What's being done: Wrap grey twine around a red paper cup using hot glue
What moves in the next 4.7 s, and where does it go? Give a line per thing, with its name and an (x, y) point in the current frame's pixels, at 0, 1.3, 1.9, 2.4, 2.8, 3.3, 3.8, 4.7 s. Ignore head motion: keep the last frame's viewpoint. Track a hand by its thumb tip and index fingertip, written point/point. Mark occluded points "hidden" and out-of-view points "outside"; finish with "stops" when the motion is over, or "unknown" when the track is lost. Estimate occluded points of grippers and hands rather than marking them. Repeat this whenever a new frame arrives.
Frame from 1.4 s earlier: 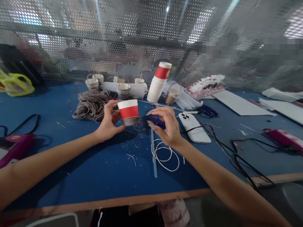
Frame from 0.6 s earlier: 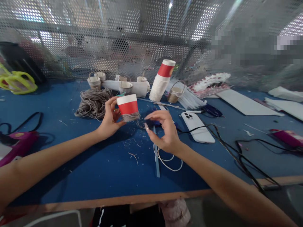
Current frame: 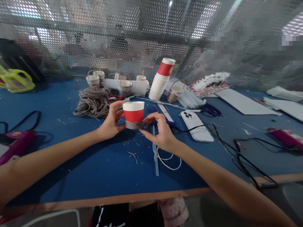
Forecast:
red and white paper cup with twine-wrapped base: (134, 115) (108, 97) (124, 107) (125, 109) (125, 109) stops
blue hot glue gun: (153, 120) (153, 120) (157, 116) (154, 104) (153, 113) stops
grey twine strand: (134, 125) (112, 104) (127, 117) (127, 118) stops
left hand: (132, 127)/(124, 105) (112, 110)/(99, 96) (128, 124)/(116, 96) (129, 123)/(119, 98) (130, 123)/(121, 98) stops
right hand: (142, 129)/(146, 118) (165, 106)/(170, 108) (161, 121)/(161, 115) (161, 106)/(157, 109) (149, 120)/(154, 125) (147, 122)/(154, 128) (147, 124)/(155, 128) (147, 123)/(158, 129)

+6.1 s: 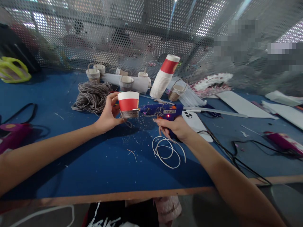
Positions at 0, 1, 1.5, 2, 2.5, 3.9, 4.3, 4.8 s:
red and white paper cup with twine-wrapped base: (129, 105) (126, 103) (126, 103) (124, 102) (126, 102) (132, 113) stops
blue hot glue gun: (164, 112) (166, 110) (166, 110) (164, 109) (155, 117) stops
grey twine strand: (128, 115) (126, 114) (126, 114) (125, 112) (129, 112) (134, 123) stops
left hand: (129, 120)/(120, 96) (127, 121)/(117, 95) (127, 120)/(117, 94) (125, 119)/(115, 94) (129, 117)/(118, 91) (131, 126)/(131, 100) (132, 127)/(130, 99) (133, 128)/(130, 99)
right hand: (151, 120)/(163, 129) (153, 120)/(165, 128) (153, 119)/(166, 127) (155, 115)/(163, 120) (159, 120)/(165, 103) (139, 122)/(154, 114) (140, 121)/(153, 114) (142, 121)/(154, 114)

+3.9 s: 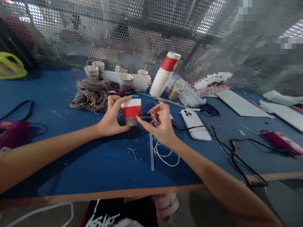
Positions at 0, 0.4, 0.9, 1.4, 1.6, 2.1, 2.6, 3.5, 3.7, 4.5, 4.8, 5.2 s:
grey twine strand: (134, 121) (134, 121) (135, 120) (135, 120) (135, 119) (136, 119) (136, 120) (135, 122) (131, 117) (123, 114) stops
left hand: (131, 124)/(131, 98) (131, 125)/(130, 97) (133, 127)/(130, 97) (132, 127)/(128, 96) (132, 128)/(127, 96) (131, 128)/(127, 96) (131, 129)/(126, 97) (131, 131)/(128, 98) (127, 126)/(127, 96) (114, 114)/(133, 100) stops
right hand: (139, 120)/(154, 112) (140, 119)/(154, 112) (142, 119)/(154, 112) (144, 119)/(154, 113) (144, 119)/(154, 114) (148, 118)/(155, 115) (146, 116)/(155, 118) (148, 117)/(151, 123) (152, 122)/(152, 125) (144, 134)/(143, 129) (145, 134)/(144, 133) (148, 134)/(138, 130)

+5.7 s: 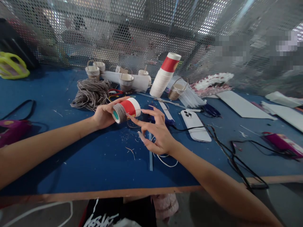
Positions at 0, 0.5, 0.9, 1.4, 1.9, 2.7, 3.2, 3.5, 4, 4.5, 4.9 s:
red and white paper cup with twine-wrapped base: (126, 110) (126, 107) (126, 107) (126, 107) (128, 106) (134, 113) (127, 105) (124, 102) (124, 104) stops
blue hot glue gun: (152, 118) (152, 118) (152, 118) (152, 118) (152, 118) (152, 118) (152, 118) (152, 118) (157, 117) (163, 108) (164, 107)
grey twine strand: (122, 113) (121, 110) (121, 110) (121, 110) (124, 110) (132, 122) (130, 116) (128, 115) stops
left hand: (113, 112)/(129, 97) (113, 108)/(126, 98) (113, 109)/(131, 98) (114, 108)/(129, 100) (115, 111)/(127, 98) (129, 126)/(130, 95) (130, 121)/(117, 95) (130, 116)/(115, 92) (129, 122)/(116, 91) (130, 120)/(119, 92) (130, 119)/(120, 94)
right hand: (141, 135)/(134, 129) (143, 136)/(138, 137) (140, 136)/(142, 135) (139, 136)/(139, 134) (140, 129)/(149, 119) (140, 127)/(145, 102) (135, 131)/(145, 105) (136, 152)/(131, 143) (159, 125)/(157, 114) (162, 114)/(162, 116) (155, 114)/(158, 123)

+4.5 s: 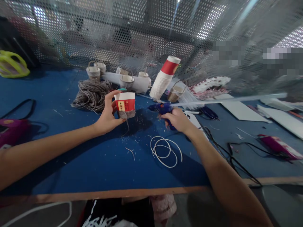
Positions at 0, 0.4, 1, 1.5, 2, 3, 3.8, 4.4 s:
right hand: (161, 116)/(162, 117) (155, 115)/(158, 125) (146, 121)/(158, 131) (146, 122)/(158, 131) (147, 123)/(158, 130) (150, 121)/(161, 130) (154, 122)/(162, 128) (153, 121)/(165, 128)

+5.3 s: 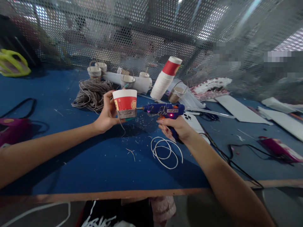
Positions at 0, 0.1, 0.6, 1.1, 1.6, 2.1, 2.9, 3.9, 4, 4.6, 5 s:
red and white paper cup with twine-wrapped base: (125, 103) (125, 104) (124, 103) (127, 106) (129, 109) (130, 111) stops
blue hot glue gun: (167, 111) (167, 111) (166, 110) (156, 118) stops
grey twine strand: (126, 114) (126, 114) (125, 114) (129, 116) (131, 118) stops
left hand: (127, 122)/(117, 94) (127, 122)/(116, 94) (127, 122)/(116, 94) (131, 121)/(122, 92) (132, 121)/(127, 91) (129, 123)/(130, 94) (131, 126)/(133, 98) (132, 126)/(133, 97) stops
right hand: (155, 121)/(167, 128) (156, 121)/(168, 128) (154, 118)/(164, 126) (154, 126)/(158, 114) (139, 124)/(150, 117) (142, 124)/(142, 119) (142, 124)/(141, 122) (145, 130)/(144, 128) (146, 129)/(145, 128) (148, 130)/(149, 130) (151, 127)/(151, 129)

